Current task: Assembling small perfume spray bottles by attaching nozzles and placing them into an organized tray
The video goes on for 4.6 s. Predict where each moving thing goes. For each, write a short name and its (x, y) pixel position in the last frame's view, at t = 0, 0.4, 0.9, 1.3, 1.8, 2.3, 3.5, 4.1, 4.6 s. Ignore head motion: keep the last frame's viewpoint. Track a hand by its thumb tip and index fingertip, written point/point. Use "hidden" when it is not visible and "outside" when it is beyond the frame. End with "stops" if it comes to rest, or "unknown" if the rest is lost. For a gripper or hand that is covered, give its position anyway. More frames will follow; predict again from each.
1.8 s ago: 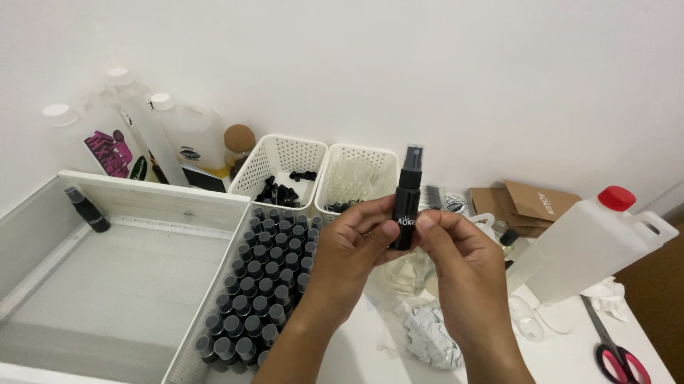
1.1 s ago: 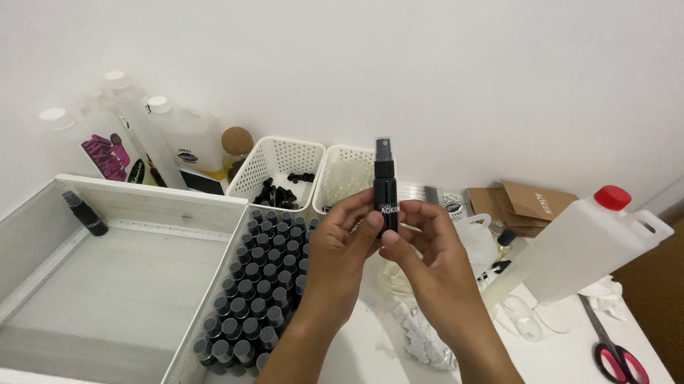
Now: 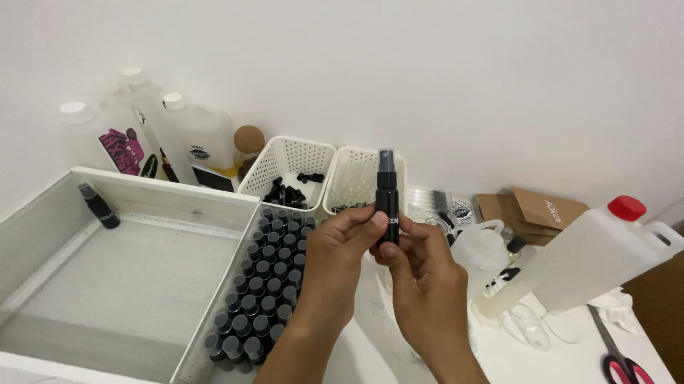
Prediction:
black spray bottle: (387, 199) (388, 201) (372, 211) (390, 218) (391, 228) (393, 232) (406, 232) (414, 227) (397, 228)
left hand: (384, 217)/(389, 208) (379, 217)/(387, 206) (365, 209)/(370, 203) (389, 223)/(389, 217) (390, 230)/(395, 224) (393, 233)/(399, 222) (387, 228)/(392, 219) (417, 240)/(412, 213) (401, 240)/(415, 213)
right hand: (387, 248)/(397, 222) (393, 247)/(396, 221) (384, 248)/(387, 222) (397, 238)/(409, 243) (408, 241)/(415, 248) (411, 238)/(415, 251) (404, 245)/(407, 246) (419, 232)/(419, 251) (414, 232)/(414, 249)

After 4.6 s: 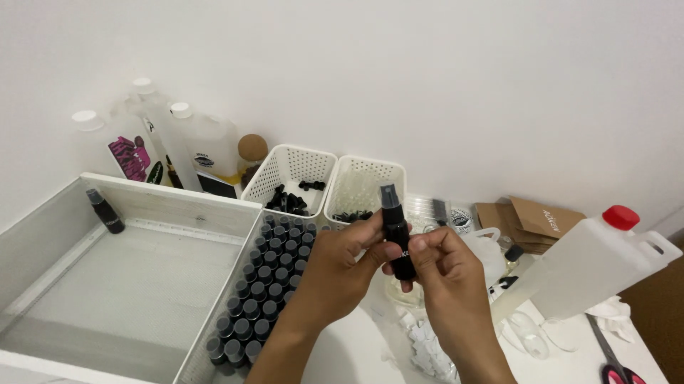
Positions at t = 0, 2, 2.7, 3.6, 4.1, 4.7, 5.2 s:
black spray bottle: (397, 231) (124, 219) stops
left hand: (401, 245)/(414, 219) (99, 208)/(112, 211) (98, 205)/(116, 193) (394, 322)/(396, 313) (392, 317)/(396, 320) (385, 245)/(386, 251) (388, 233)/(387, 225)
right hand: (414, 238)/(413, 255) (582, 298)/(568, 235) (575, 239)/(551, 236) (513, 243)/(495, 236) (511, 246)/(491, 242) (466, 237)/(448, 230) (412, 234)/(409, 232)

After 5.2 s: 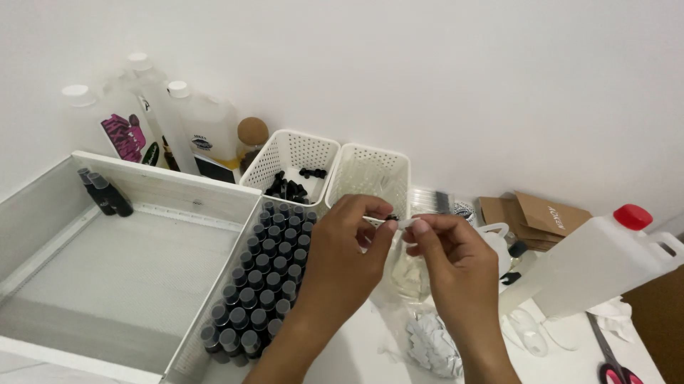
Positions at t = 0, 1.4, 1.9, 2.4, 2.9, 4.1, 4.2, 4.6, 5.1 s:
clear sticker label with white lettering: (401, 223) (415, 230) stops
left hand: (393, 224)/(391, 216) (408, 229)/(413, 227) (408, 232)/(416, 229) (407, 236)/(415, 235) (408, 235)/(413, 234) (404, 235)/(411, 238) (406, 234)/(413, 236) (407, 236)/(414, 234) (408, 236)/(413, 239)

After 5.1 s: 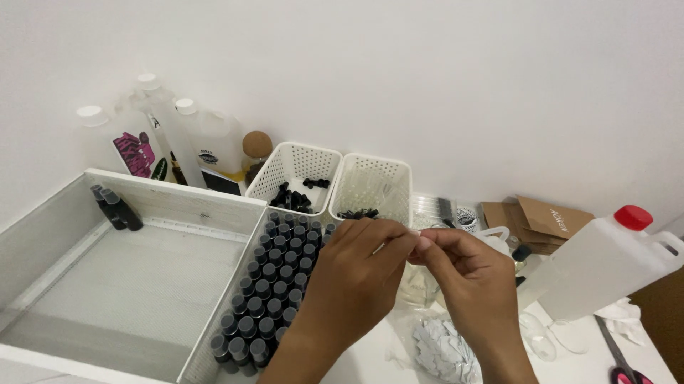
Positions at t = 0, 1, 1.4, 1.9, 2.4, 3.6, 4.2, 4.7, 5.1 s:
black spray bottle: hidden hidden hidden hidden hidden hidden hidden (372, 271) (394, 228)
clear sticker label with white lettering: (416, 234) (412, 241) (397, 240) (377, 229) (377, 231) (402, 257) (438, 226) stops
small white sticker backing paper: hidden hidden (407, 248) hidden hidden (371, 323) stops
left hand: (406, 242)/(411, 245) (408, 246)/(407, 242) (389, 234)/(382, 243) (368, 223)/(372, 232) (367, 219)/(375, 228) (392, 244)/(399, 247) (303, 292)/(307, 282) (358, 262)/(353, 250) (392, 244)/(395, 229)
right hand: (420, 241)/(416, 241) (415, 247)/(412, 247) (424, 252)/(418, 255) (385, 302)/(387, 310) (388, 303)/(378, 305) (417, 251)/(407, 257) (456, 227)/(446, 227) (382, 299)/(415, 220) (397, 261)/(452, 198)

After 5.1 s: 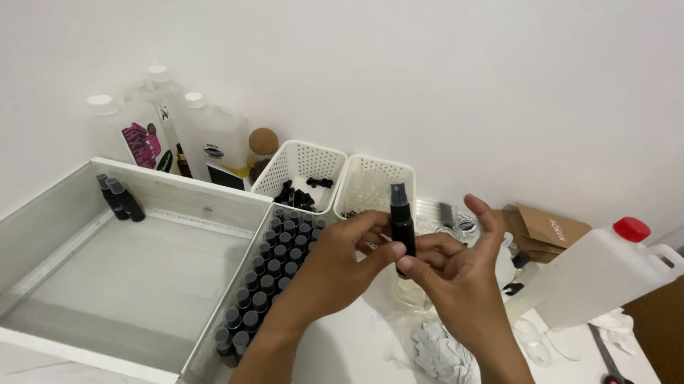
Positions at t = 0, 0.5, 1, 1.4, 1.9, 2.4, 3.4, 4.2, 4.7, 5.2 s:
black spray bottle: (403, 229) (393, 211) (404, 211) (415, 218) stops
clear sticker label with white lettering: (443, 232) (441, 233) (422, 233) (420, 232) stops
left hand: (402, 246)/(405, 230) (402, 223)/(395, 213) (395, 235)/(408, 210) (406, 247)/(417, 209) (414, 249)/(426, 209) (420, 239)/(424, 203) (422, 236)/(424, 203) (419, 234)/(422, 203) (418, 235)/(424, 203) (418, 240)/(427, 207)
right hand: (405, 262)/(461, 203) (459, 228)/(465, 211) (442, 236)/(433, 234) (437, 234)/(426, 235) stops

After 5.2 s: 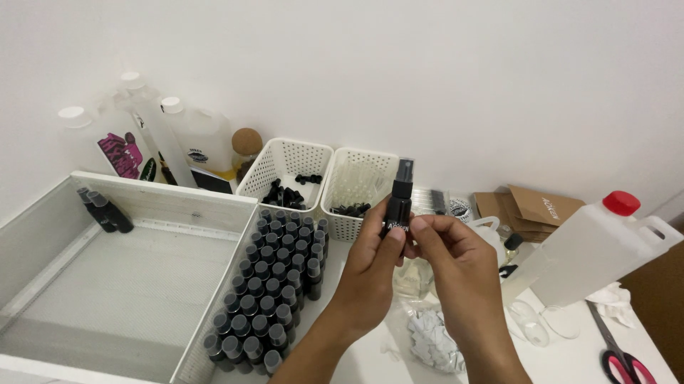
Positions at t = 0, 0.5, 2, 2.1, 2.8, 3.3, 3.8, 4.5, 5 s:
black spray bottle: (400, 206) (400, 209) (417, 219) (415, 217) (407, 216) (403, 219) (402, 217) (408, 221) (394, 230)
clear sticker label with white lettering: (398, 226) (389, 227) (406, 240) (402, 241) (402, 242) (401, 243) (404, 244) (406, 246) hidden
left hand: (399, 231)/(407, 196) (364, 222)/(407, 203) (391, 231)/(427, 210) (420, 242)/(438, 231) (400, 230)/(423, 227) (388, 235)/(422, 213) (400, 238)/(418, 209) (391, 239)/(412, 202) (399, 235)/(405, 237)
right hand: (416, 221)/(407, 226) (399, 231)/(397, 223) (415, 238)/(427, 253) (415, 241)/(424, 250) (412, 240)/(414, 241) (414, 240)/(410, 241) (419, 232)/(408, 229) (419, 243)/(416, 244) (406, 249)/(399, 244)

